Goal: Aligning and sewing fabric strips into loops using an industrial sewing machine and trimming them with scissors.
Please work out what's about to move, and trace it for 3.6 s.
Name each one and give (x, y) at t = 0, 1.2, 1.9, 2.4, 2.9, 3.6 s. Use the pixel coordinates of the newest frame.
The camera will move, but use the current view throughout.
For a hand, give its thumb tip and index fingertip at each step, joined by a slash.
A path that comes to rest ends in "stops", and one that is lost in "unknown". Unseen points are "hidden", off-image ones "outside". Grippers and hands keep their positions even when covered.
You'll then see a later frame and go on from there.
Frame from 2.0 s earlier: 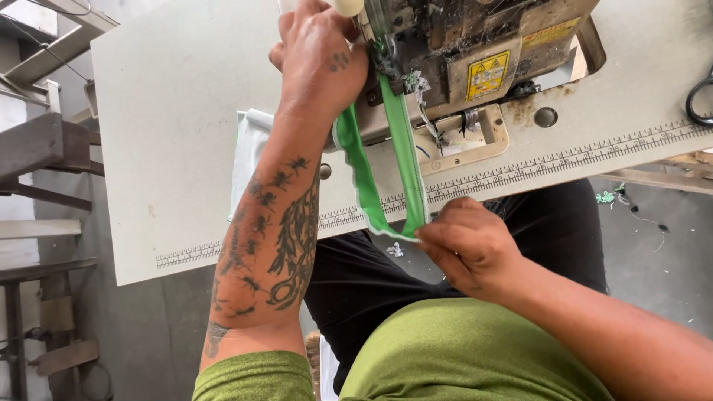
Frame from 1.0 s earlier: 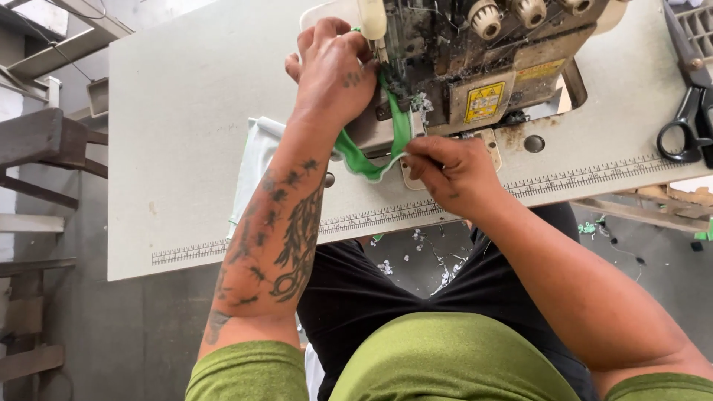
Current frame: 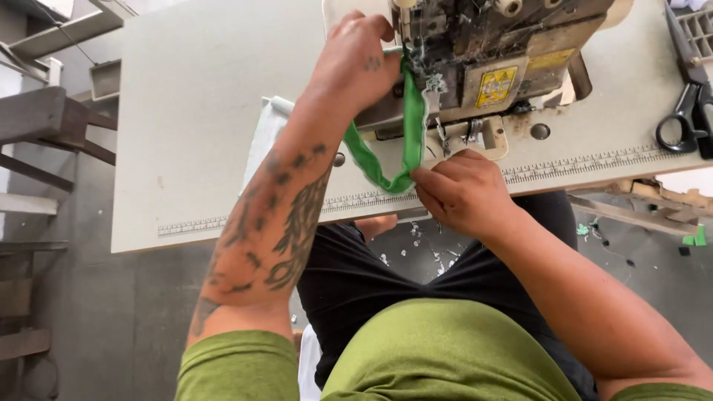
green fabric loop with white stitched edge: (399, 139) (371, 91) (408, 125) (411, 165) (401, 120) (383, 62)
left hand: (390, 59)/(392, 42) outside (387, 142)/(393, 145) (381, 54)/(402, 45) (364, 8)/outside (385, 125)/(383, 98)
right hand: (420, 178)/(415, 178) (424, 122)/(419, 114) (413, 197)/(410, 190) (435, 256)/(425, 244) (425, 196)/(417, 191) (413, 129)/(409, 144)

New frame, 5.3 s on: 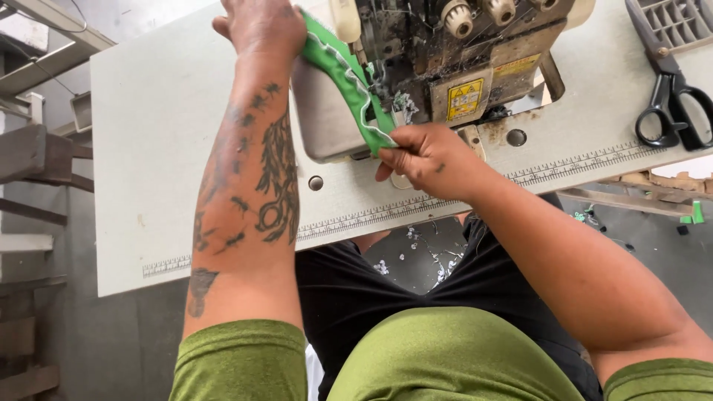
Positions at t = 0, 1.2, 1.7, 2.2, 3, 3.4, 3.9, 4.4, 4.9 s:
green fabric loop with white stitched edge: (351, 87) (374, 125) (367, 151) (390, 180) (374, 144) (376, 162) (354, 91) (335, 105) (331, 97)
black-handled scissors: (668, 84) (668, 84) (668, 84) (668, 84) (668, 84) (668, 84) (668, 84) (668, 84) (609, 158)
left hand: (286, 7)/outside (327, 16)/outside (337, 70)/(330, 42) (354, 73)/(363, 68) (352, 74)/(351, 45) (350, 67)/(361, 59) (323, 10)/(319, 11) (307, 79)/(289, 60) (357, 111)/(338, 70)
right hand: (380, 153)/(380, 170) (391, 203)/(387, 219) (384, 216)/(392, 223) (410, 281)/(397, 266) (391, 222)/(400, 227) (401, 237)/(399, 248) (357, 165)/(348, 162) (598, 118)/(592, 107) (656, 146)/(654, 118)

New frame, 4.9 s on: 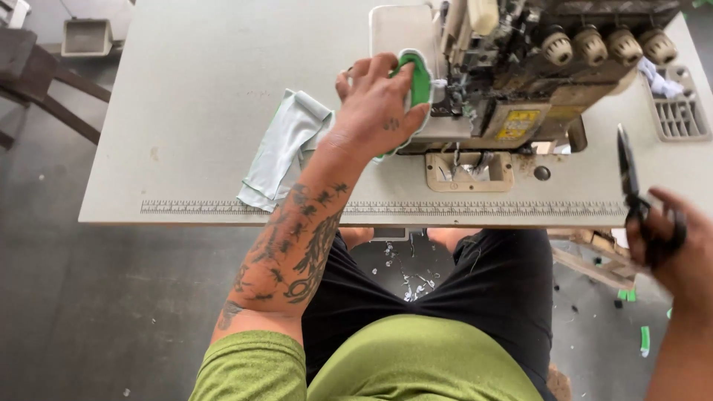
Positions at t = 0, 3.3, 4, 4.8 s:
green fabric loop with white stitched edge: (412, 89) (218, 130) stops
black-handled scissors: (639, 203) hidden hidden (653, 189)
wide green and white fabric band: (284, 147) (347, 143) (475, 245) (475, 258)
left hand: (427, 109)/(417, 69) (344, 109)/(330, 132) (417, 265)/(421, 222) (453, 269)/(466, 264)
right hand: (654, 212)/(653, 190) (500, 208)/(526, 183) (507, 237)/(502, 226) (512, 253)/(494, 264)

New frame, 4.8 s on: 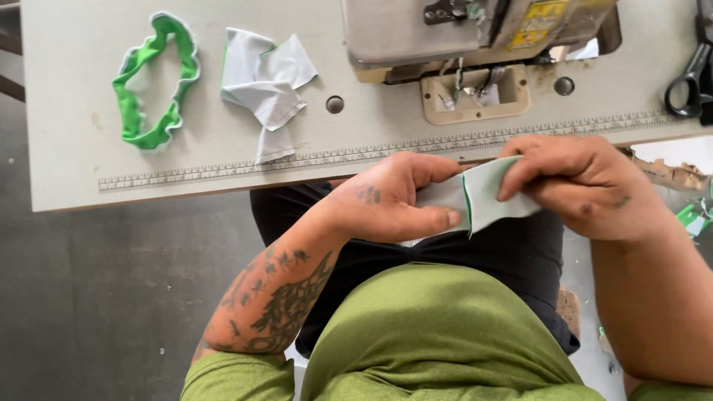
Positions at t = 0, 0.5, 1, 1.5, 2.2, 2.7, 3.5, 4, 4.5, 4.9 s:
wide green and white fabric band: (479, 198) (488, 189) (490, 194) (486, 193) (478, 212) (468, 211) (462, 218) (458, 213) (465, 195) (467, 186)
left hand: (454, 216)/(469, 208) (480, 201)/(462, 205) (509, 204)/(465, 197) (502, 196)/(464, 195) (498, 169)/(487, 188) (486, 172)/(472, 196) (486, 179)/(456, 200) (446, 212)/(435, 213) (422, 187)/(417, 181) (396, 188)/(396, 188)
right hand: (522, 187)/(502, 204) (502, 203)/(485, 193) (494, 204)/(490, 206) (490, 197)/(488, 205) (505, 225)/(514, 204) (502, 228)/(505, 223) (478, 200)/(488, 194) (479, 209)/(446, 174) (492, 211)/(492, 206) (504, 197)/(497, 133)

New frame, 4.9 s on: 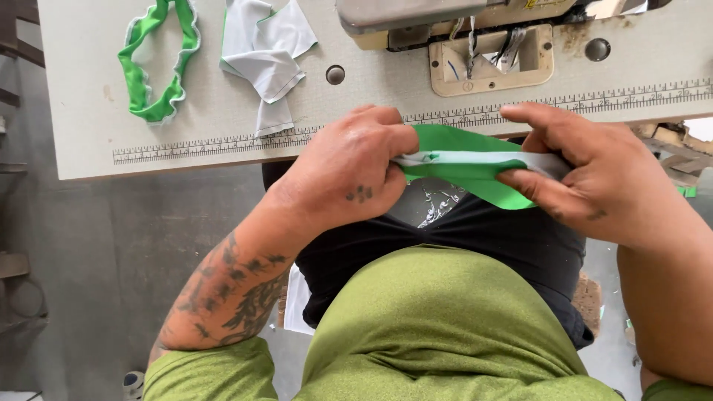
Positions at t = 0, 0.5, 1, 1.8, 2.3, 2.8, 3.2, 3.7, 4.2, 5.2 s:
wide green and white fabric band: (468, 167) (487, 180) (483, 160) (405, 39) (412, 14) outside (434, 26) (450, 44) (451, 40) outside
left hand: (389, 167)/(389, 168) (439, 169)/(412, 181) (411, 138)/(394, 145) unknown
right hand: (510, 180)/(507, 108) (558, 180)/(550, 181) (554, 152)/(545, 136) (449, 88)/(443, 103) (453, 59)/(443, 87) (456, 46)/(451, 61) (482, 99)/(491, 33) (486, 198)/(492, 94) (478, 184)/(441, 148) (505, 35)/(464, 25)

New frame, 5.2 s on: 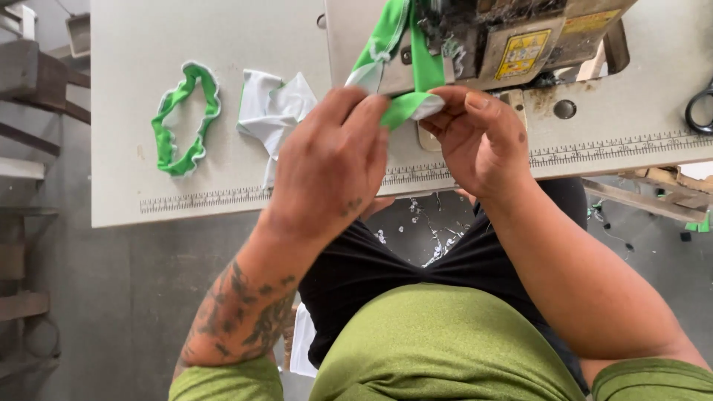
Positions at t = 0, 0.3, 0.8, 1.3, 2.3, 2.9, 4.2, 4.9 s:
wide green and white fabric band: (401, 69) (417, 87) (425, 106) (426, 107) (423, 114) (431, 107) (401, 66) (432, 111)
left hand: (382, 130)/(388, 104) (431, 192)/(410, 122) (437, 197)/(423, 166) (429, 199)/(418, 189) (424, 210)/(423, 212) (385, 96)/(422, 79) (392, 120)/(347, 92) (389, 121)/(410, 115)
right hand: (472, 103)/(438, 95) (472, 158)/(455, 93) (460, 195)/(460, 132) (443, 191)/(459, 126) (446, 244)/(435, 183) (465, 211)/(439, 185) (434, 79)/(401, 51) (447, 204)/(448, 205)

